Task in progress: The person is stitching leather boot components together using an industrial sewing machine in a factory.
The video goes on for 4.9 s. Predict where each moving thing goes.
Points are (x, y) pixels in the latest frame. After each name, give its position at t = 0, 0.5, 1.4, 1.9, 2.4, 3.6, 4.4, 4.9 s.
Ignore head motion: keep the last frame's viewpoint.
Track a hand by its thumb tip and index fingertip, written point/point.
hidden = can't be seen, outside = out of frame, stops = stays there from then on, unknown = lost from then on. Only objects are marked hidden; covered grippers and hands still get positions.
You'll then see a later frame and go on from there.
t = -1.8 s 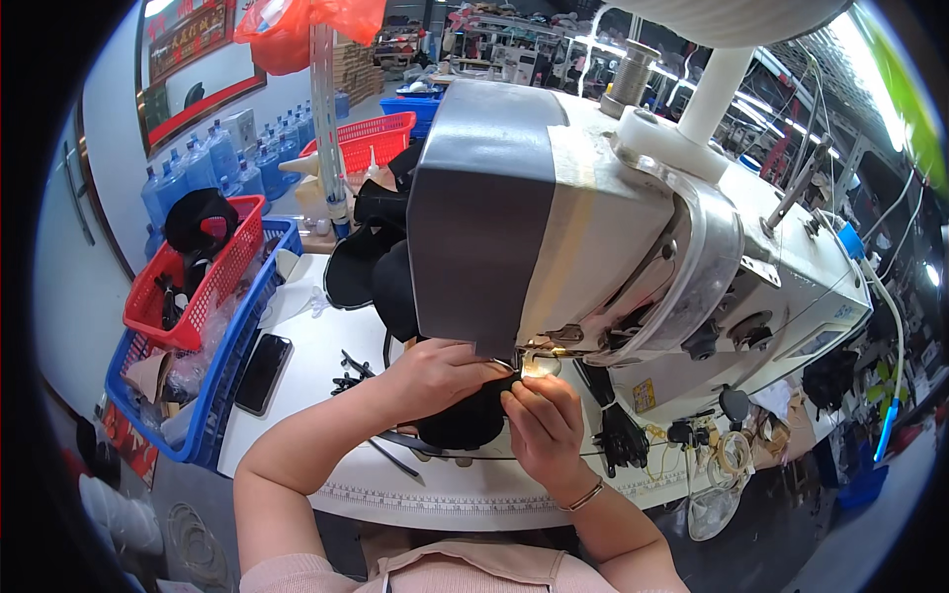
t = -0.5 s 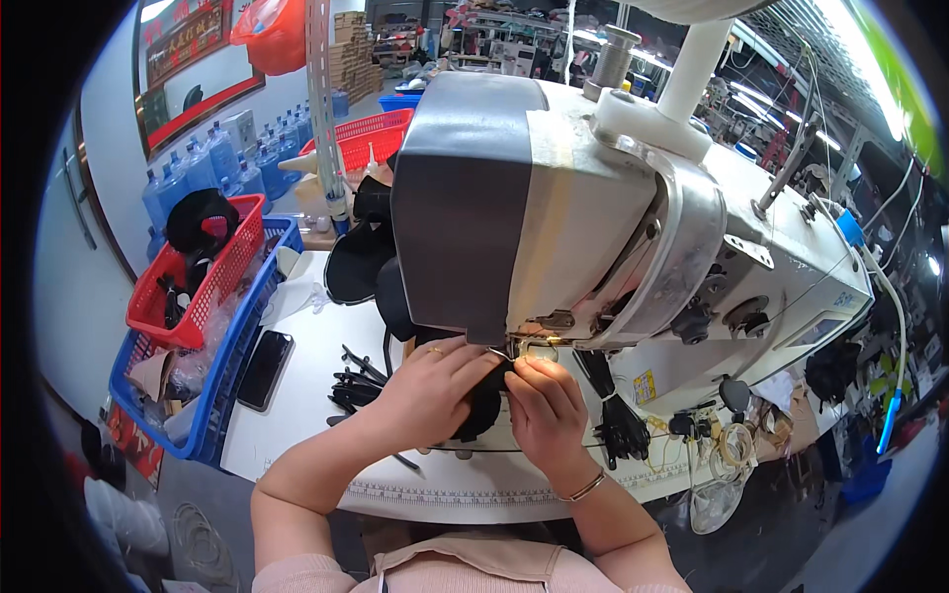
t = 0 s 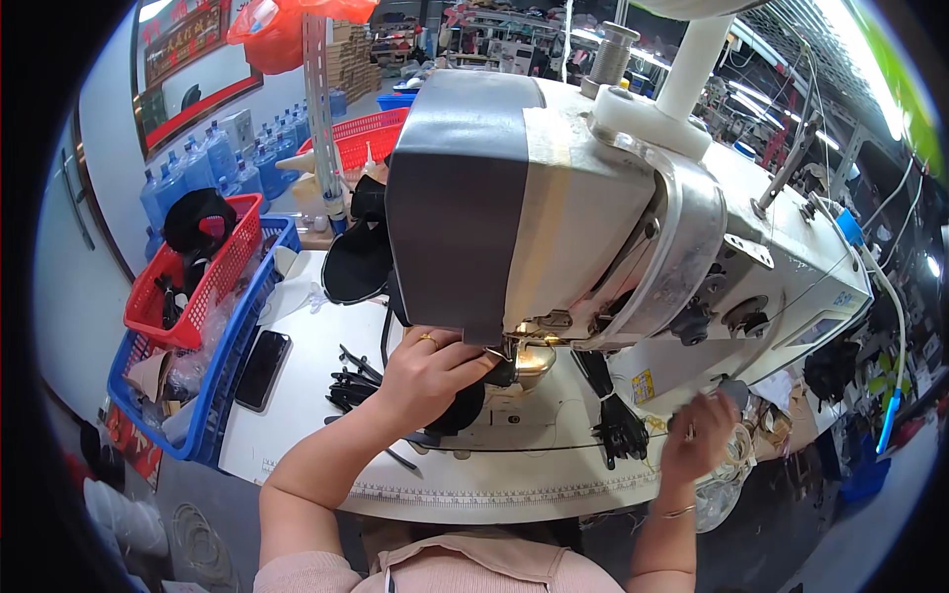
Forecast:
black boot upper with strap: (457, 406) (461, 408) (470, 407) (473, 409) (474, 410) (480, 412) (444, 394) (446, 397)
left hand: (469, 368)/(490, 358) (471, 370)/(488, 360) (476, 369)/(494, 362) (474, 373)/(487, 364) (474, 378)/(491, 363) (476, 392)/(497, 372) (471, 364)/(490, 355) (471, 363)/(491, 357)
right hand: (691, 409)/(692, 404) (867, 305)/(854, 293) (849, 330)/(846, 320) (731, 385)/(729, 390) (732, 390)/(729, 387) (736, 392)/(730, 390) (498, 395)/(493, 382) (499, 391)/(493, 379)

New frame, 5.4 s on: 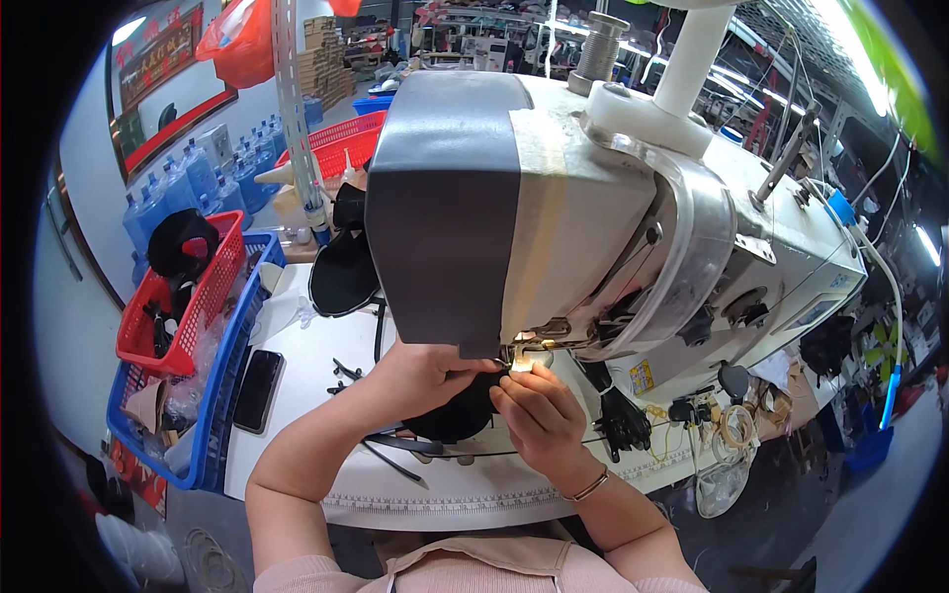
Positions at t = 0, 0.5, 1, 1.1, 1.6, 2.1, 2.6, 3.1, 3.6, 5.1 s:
black boot upper with strap: (454, 414) (467, 416) (464, 416) (465, 415) (475, 414) (325, 333) (411, 462) (407, 507) (417, 518) (423, 430)
small thread snips: hidden hidden hidden hidden hidden hidden hidden (666, 426) (513, 451) (499, 422)
left hand: (474, 373)/(492, 363) (478, 380)/(493, 371) (471, 372)/(486, 366) (471, 376)/(481, 367) (468, 392)/(494, 374) (272, 290)/(270, 268) (335, 420)/(344, 397) (358, 461)/(360, 444) (380, 472)/(387, 456) (373, 479)/(396, 469)
right hand: (500, 395)/(501, 392) (516, 397)/(511, 392) (516, 388)/(509, 380) (516, 387)/(509, 378) (621, 424)/(625, 416) (656, 440)/(663, 422) (651, 428)/(642, 402) (667, 444)/(671, 413) (525, 458)/(514, 431) (501, 467)/(477, 471)

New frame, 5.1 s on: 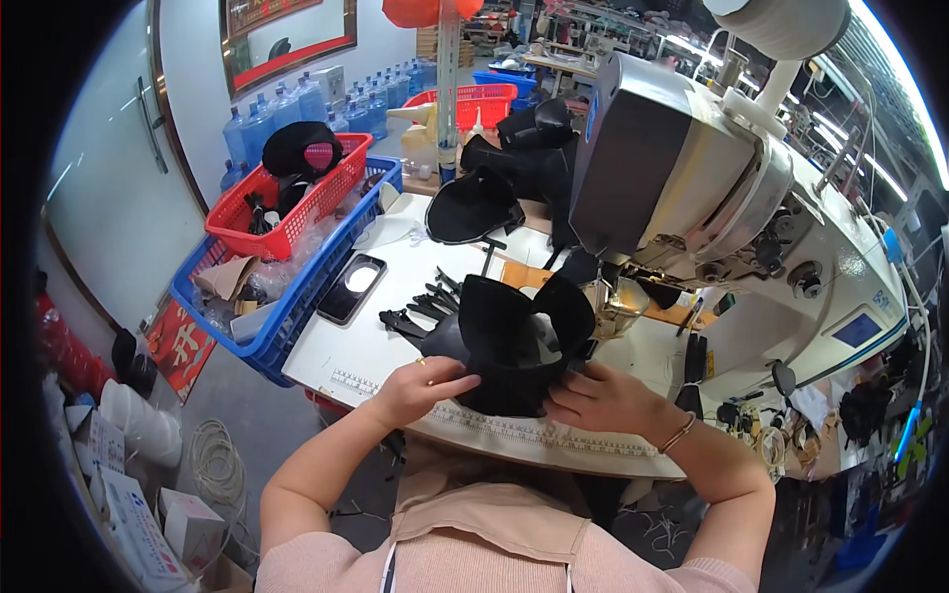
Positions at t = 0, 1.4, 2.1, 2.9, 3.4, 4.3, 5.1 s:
black boot upper with strap: (513, 348) (516, 331) (512, 328) (477, 307) (477, 352) (575, 419) (569, 418)
small thread snips: (584, 356) (586, 366) (584, 368) (596, 388) hidden hidden (607, 492)
left hand: (445, 387)/(474, 380) (514, 389)/(527, 380) (523, 395)/(533, 384) (421, 285)/(409, 268) (396, 289)/(413, 279) (544, 438)/(544, 416) (508, 364)/(499, 365)
right hand: (572, 401)/(551, 397) (541, 370)/(552, 375) (545, 371)/(551, 381) (578, 373)/(571, 378) (536, 381)/(542, 376) (546, 475)/(564, 449) (574, 467)/(576, 477)

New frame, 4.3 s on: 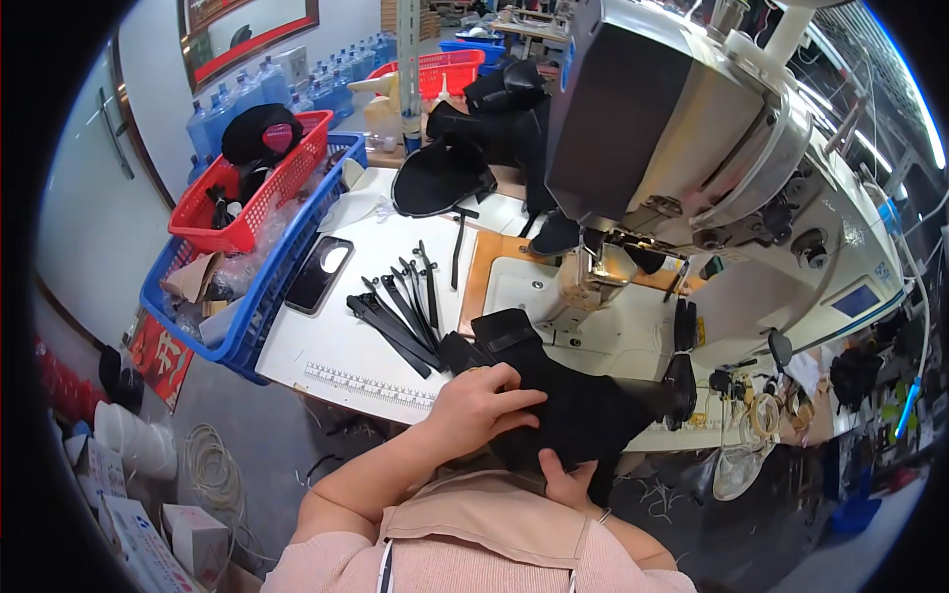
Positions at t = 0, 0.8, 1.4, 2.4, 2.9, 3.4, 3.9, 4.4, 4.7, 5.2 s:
black boot upper with strap: (564, 397) (557, 396) (573, 399) (558, 442) (580, 442) (563, 399) (608, 404) (602, 402) (607, 406) (601, 412)
small thread snips: hidden (602, 472) (622, 466) (574, 381) (595, 382) (635, 411) (641, 470) (679, 457) (685, 452) (693, 441)
left hand: (532, 420)/(530, 397) (488, 343)/(478, 345) (511, 362)/(505, 357) (517, 412)/(521, 418) (521, 436)/(537, 438) (517, 377)/(516, 357) (531, 365)/(525, 358) (520, 353)/(522, 338) (528, 388)/(532, 370) (526, 406)/(537, 397)
right hand: (538, 458)/(554, 428) (566, 448)/(569, 458) (586, 453)/(586, 461) (545, 401)/(542, 386) (562, 394)/(561, 381) (599, 403)/(613, 400) (605, 454)/(622, 447) (650, 442)/(665, 429) (658, 436)/(675, 416) (663, 434)/(674, 416)

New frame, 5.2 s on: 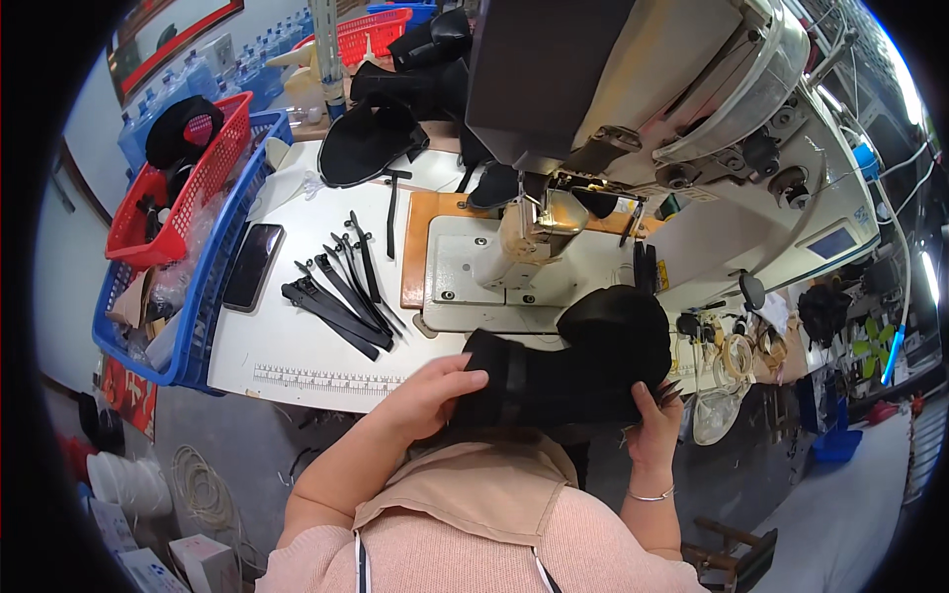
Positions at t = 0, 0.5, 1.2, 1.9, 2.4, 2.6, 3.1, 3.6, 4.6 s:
black boot upper with strap: (566, 374) (601, 364) (577, 358) hidden (99, 342) (104, 374) (96, 363) (131, 235) (133, 227)
black boot upper with pink label: (184, 132) (184, 132) (184, 132) (184, 132) (184, 132) (184, 132) (184, 132) (184, 132) (165, 65)
small thread snips: (669, 391) hidden hidden hidden hidden hidden (594, 375) (593, 377) (589, 353)
left hand: (484, 378)/(495, 366) (492, 374)/(517, 378) (512, 440)/(523, 414) (69, 338)/(70, 316) (145, 282)/(139, 279) (155, 234)/(140, 224) (98, 357)/(69, 357) (141, 238)/(147, 217) (124, 89)/(127, 77)
right hand: (635, 388)/(644, 367) (656, 359)/(654, 359) (640, 338)/(641, 359) (616, 352)/(612, 360) (613, 352)/(615, 350) (593, 366)/(595, 361) (598, 375)/(603, 361) (603, 376)/(604, 368) (589, 362)/(603, 350)

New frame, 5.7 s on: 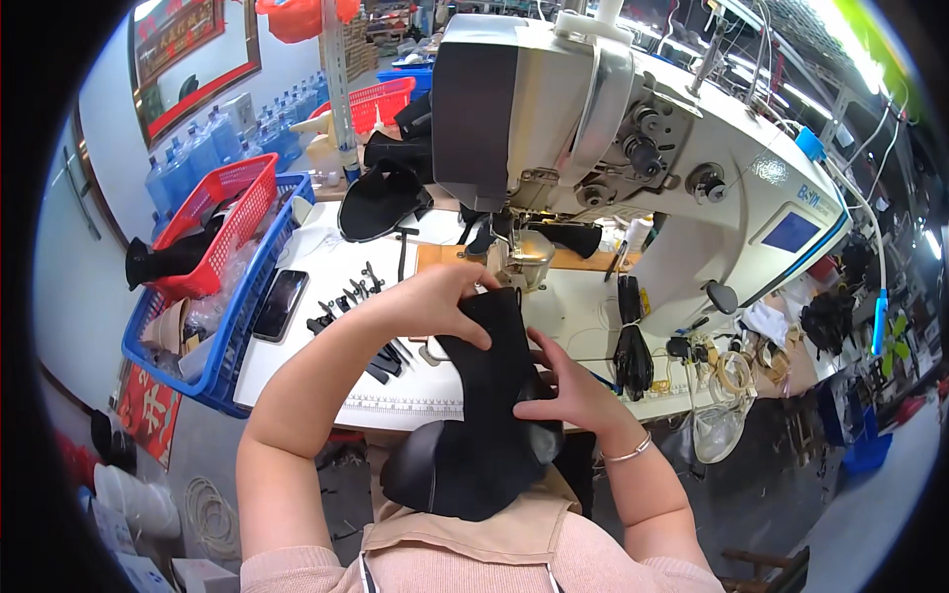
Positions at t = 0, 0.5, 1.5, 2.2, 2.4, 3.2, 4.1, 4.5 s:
black boot upper with pink label: (482, 408) (496, 405) (488, 414) (487, 414) (487, 414) (491, 421) (495, 409) (526, 424)
left hand: (483, 345)/(489, 295) (490, 344)/(515, 303) (519, 344)/(529, 325) (515, 346)/(525, 327) (518, 338)/(523, 326) (530, 334)/(532, 328) (518, 322)/(516, 310) (562, 341)/(561, 318)
right hand: (519, 410)/(531, 334) (541, 421)/(566, 335) (551, 379)/(571, 300) (547, 362)/(542, 327) (540, 354)/(538, 326) (546, 376)/(549, 367) (527, 428)/(531, 423) (559, 385)/(568, 369)

